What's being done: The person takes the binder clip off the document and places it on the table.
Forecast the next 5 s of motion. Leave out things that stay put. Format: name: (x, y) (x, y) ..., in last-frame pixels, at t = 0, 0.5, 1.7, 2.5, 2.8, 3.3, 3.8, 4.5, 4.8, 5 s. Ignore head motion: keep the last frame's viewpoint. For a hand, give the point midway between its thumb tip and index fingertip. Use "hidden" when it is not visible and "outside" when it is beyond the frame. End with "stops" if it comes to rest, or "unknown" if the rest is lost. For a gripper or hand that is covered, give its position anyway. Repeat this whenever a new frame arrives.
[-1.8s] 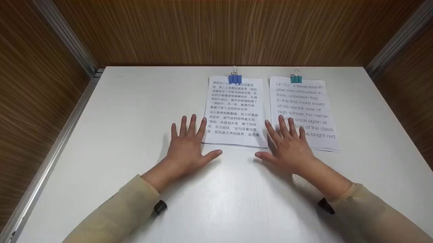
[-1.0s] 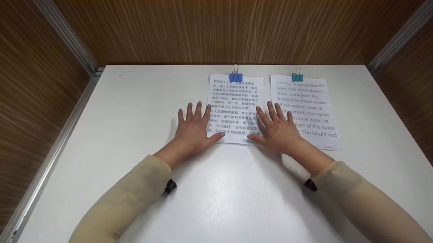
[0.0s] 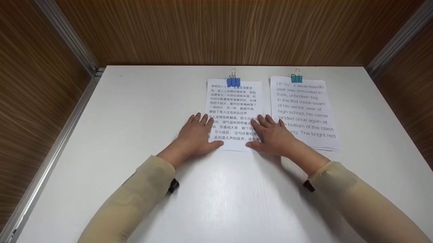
paper stack with Chinese text: (234, 114) (233, 121) (233, 140) stops
blue binder clip: (233, 82) (232, 87) (229, 103) stops
left hand: (221, 128) (220, 137) (219, 160) unknown

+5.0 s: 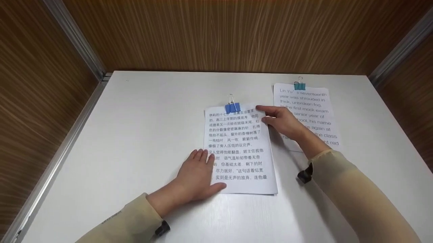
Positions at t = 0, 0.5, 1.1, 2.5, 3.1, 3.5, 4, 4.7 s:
paper stack with Chinese text: (237, 146) (237, 145) (236, 148) (235, 153) (237, 156) stops
blue binder clip: (233, 107) (233, 101) (230, 100) (227, 106) (203, 98) (163, 109) (140, 122) (137, 127)
left hand: (222, 167) (222, 142) (222, 83) (230, 84) (203, 79) (163, 90) (140, 105) (137, 110)

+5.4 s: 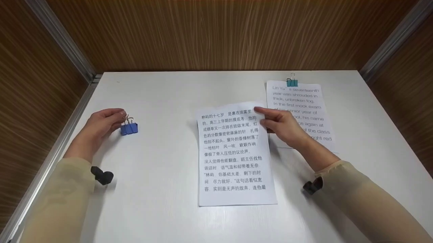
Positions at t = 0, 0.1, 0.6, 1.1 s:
left hand: (129, 110) (128, 108) (152, 109) (198, 140)

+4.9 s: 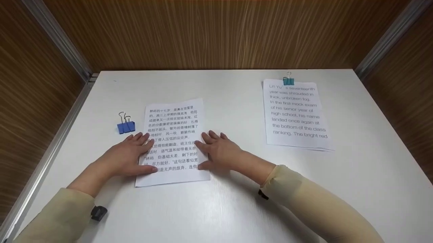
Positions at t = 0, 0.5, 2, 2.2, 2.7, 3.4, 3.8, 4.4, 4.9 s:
paper stack with English text: (296, 113) (296, 113) (294, 113) (294, 113) (294, 112) (278, 119) (268, 122) (258, 128) (253, 134)
teal binder clip: (289, 81) (289, 81) (289, 81) (289, 81) (288, 81) (274, 85) (264, 87) (253, 91) (247, 96)
right hand: (201, 152) (222, 136) (305, 131) (305, 131) (305, 132) (290, 138) (282, 141) (274, 149) (269, 155)

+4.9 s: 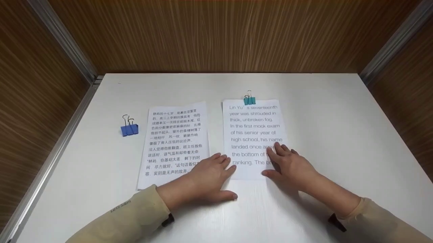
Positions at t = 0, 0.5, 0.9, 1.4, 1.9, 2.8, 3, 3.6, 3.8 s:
left hand: (240, 179) (237, 181) (233, 140) (232, 104) (230, 106) (237, 105) stops

